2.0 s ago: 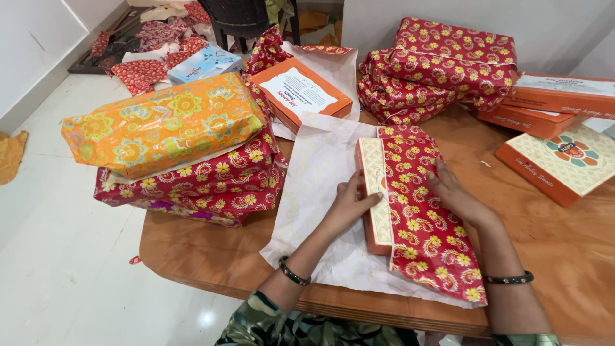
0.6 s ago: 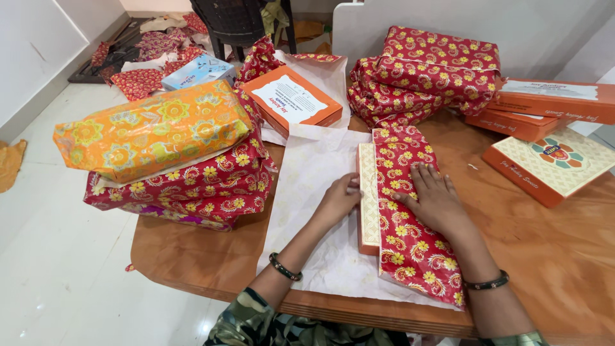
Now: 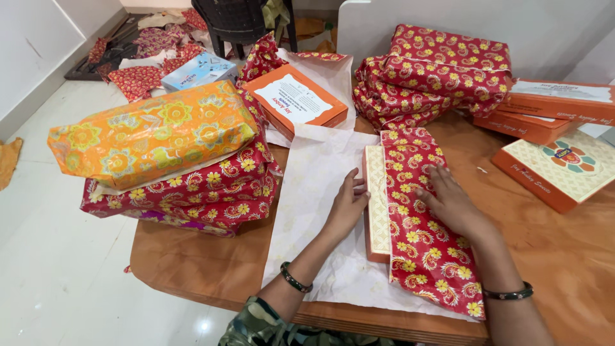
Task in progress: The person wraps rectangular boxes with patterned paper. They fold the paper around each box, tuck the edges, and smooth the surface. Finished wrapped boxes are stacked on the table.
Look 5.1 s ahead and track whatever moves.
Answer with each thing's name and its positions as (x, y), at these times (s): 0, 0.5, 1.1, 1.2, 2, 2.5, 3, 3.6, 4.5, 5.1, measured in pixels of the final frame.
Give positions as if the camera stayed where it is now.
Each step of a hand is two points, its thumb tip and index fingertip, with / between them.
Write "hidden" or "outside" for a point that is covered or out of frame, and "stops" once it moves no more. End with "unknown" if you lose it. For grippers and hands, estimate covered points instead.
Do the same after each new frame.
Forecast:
cream and orange sweet box: (380, 203) (382, 201) (370, 205) (368, 205) (362, 205) (359, 205) (359, 204) (359, 211) hidden hidden
red floral wrapping paper sheet: (402, 213) (402, 213) (394, 215) (393, 215) (385, 213) (379, 213) (373, 212) (388, 211) (396, 205) (394, 210)
left hand: (370, 193)/(356, 169) (376, 191)/(353, 171) (364, 195)/(355, 176) (361, 195)/(354, 177) (362, 193)/(355, 182) (358, 191)/(354, 181) (321, 181)/(307, 160) (365, 165)/(360, 148) (406, 183)/(403, 167) (418, 211)/(415, 183)
right hand: (417, 191)/(432, 166) (427, 186)/(431, 166) (415, 193)/(421, 169) (414, 193)/(420, 170) (387, 207)/(406, 175) (372, 195)/(397, 170) (368, 187)/(395, 167) (368, 187)/(394, 167) (424, 174)/(431, 157) (431, 168)/(432, 158)

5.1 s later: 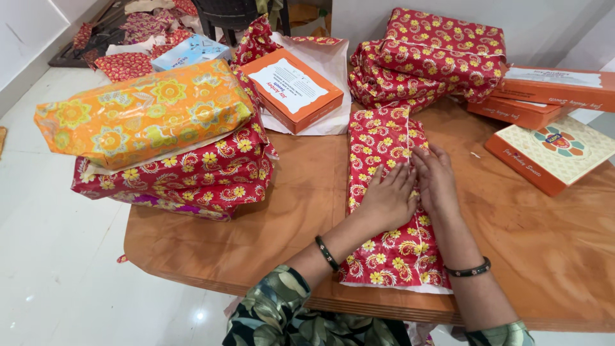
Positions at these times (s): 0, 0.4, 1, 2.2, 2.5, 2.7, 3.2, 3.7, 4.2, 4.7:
red floral wrapping paper sheet: (391, 195) (397, 193) (396, 195) (390, 195) (382, 187) stops
left hand: (415, 195)/(412, 168) (416, 198)/(413, 171) (419, 193)/(414, 163) (406, 186)/(404, 161) (401, 178)/(398, 154) (403, 178)/(397, 153) (396, 176)/(396, 154) stops
right hand: (427, 152)/(429, 142) (382, 162)/(378, 149) (369, 141)/(362, 120) (415, 143)/(420, 130) (419, 139)/(423, 133) (415, 149)/(417, 140) (409, 248)/(405, 222) (385, 264)/(381, 231) (362, 260)/(362, 226) (369, 260)/(371, 229)

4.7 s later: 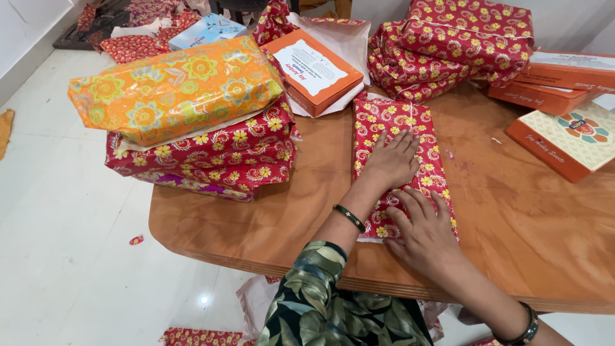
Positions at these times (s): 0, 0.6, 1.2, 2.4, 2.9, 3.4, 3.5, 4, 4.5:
right hand: (388, 239)/(391, 208) (409, 231)/(402, 218) (412, 245)/(400, 226) (434, 212)/(421, 194) (447, 215)/(446, 196) (424, 207)/(422, 188) (417, 210)/(427, 185) (420, 217)/(411, 209) (429, 232)/(420, 197)

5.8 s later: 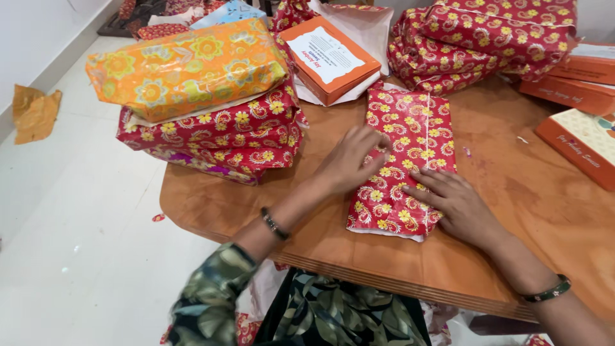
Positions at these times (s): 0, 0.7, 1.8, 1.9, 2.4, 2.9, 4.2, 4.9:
left hand: (383, 159)/(382, 150) (368, 226)/(368, 211) (375, 201)/(379, 176) (371, 206)/(380, 174) (356, 198)/(363, 186) (374, 196)/(379, 189) (372, 210)/(375, 208) (366, 221)/(379, 215)

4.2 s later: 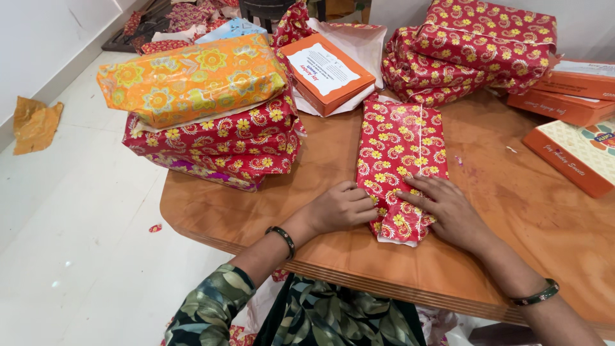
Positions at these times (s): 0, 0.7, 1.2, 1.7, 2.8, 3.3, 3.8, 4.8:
left hand: (368, 215)/(372, 212) (363, 225)/(375, 219) (364, 227)/(376, 222) (370, 227)/(387, 218) (381, 228)/(377, 207) (379, 209)/(372, 201) (382, 205)/(373, 198) (384, 191)/(375, 187)
right hand: (430, 214)/(399, 191) (429, 215)/(399, 192) (428, 217)/(417, 205) (422, 225)/(415, 211) (423, 218)/(424, 209) (422, 218)/(425, 208) (423, 209)/(430, 203) (423, 201)/(437, 195)

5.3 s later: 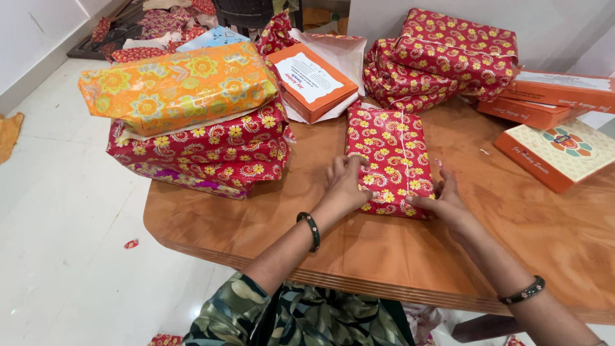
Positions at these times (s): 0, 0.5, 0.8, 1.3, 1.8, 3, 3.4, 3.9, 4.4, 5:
red floral wrapping paper sheet: (387, 161) (387, 161) (397, 141) (418, 120) (415, 126) (414, 127) (419, 127) (414, 135) (410, 134) (405, 137)
left hand: (373, 198)/(361, 163) (372, 199)/(342, 156) (375, 205)/(340, 157) (370, 199)/(346, 154) (364, 191)/(347, 154) stops
right hand: (411, 199)/(441, 173) (408, 201)/(415, 184) (410, 209)/(437, 176) (401, 202)/(439, 162) (395, 195)/(431, 158) (473, 87)/(477, 81) (434, 168)/(474, 124) (468, 125)/(474, 118) (475, 114)/(468, 88) (456, 108)/(453, 89)

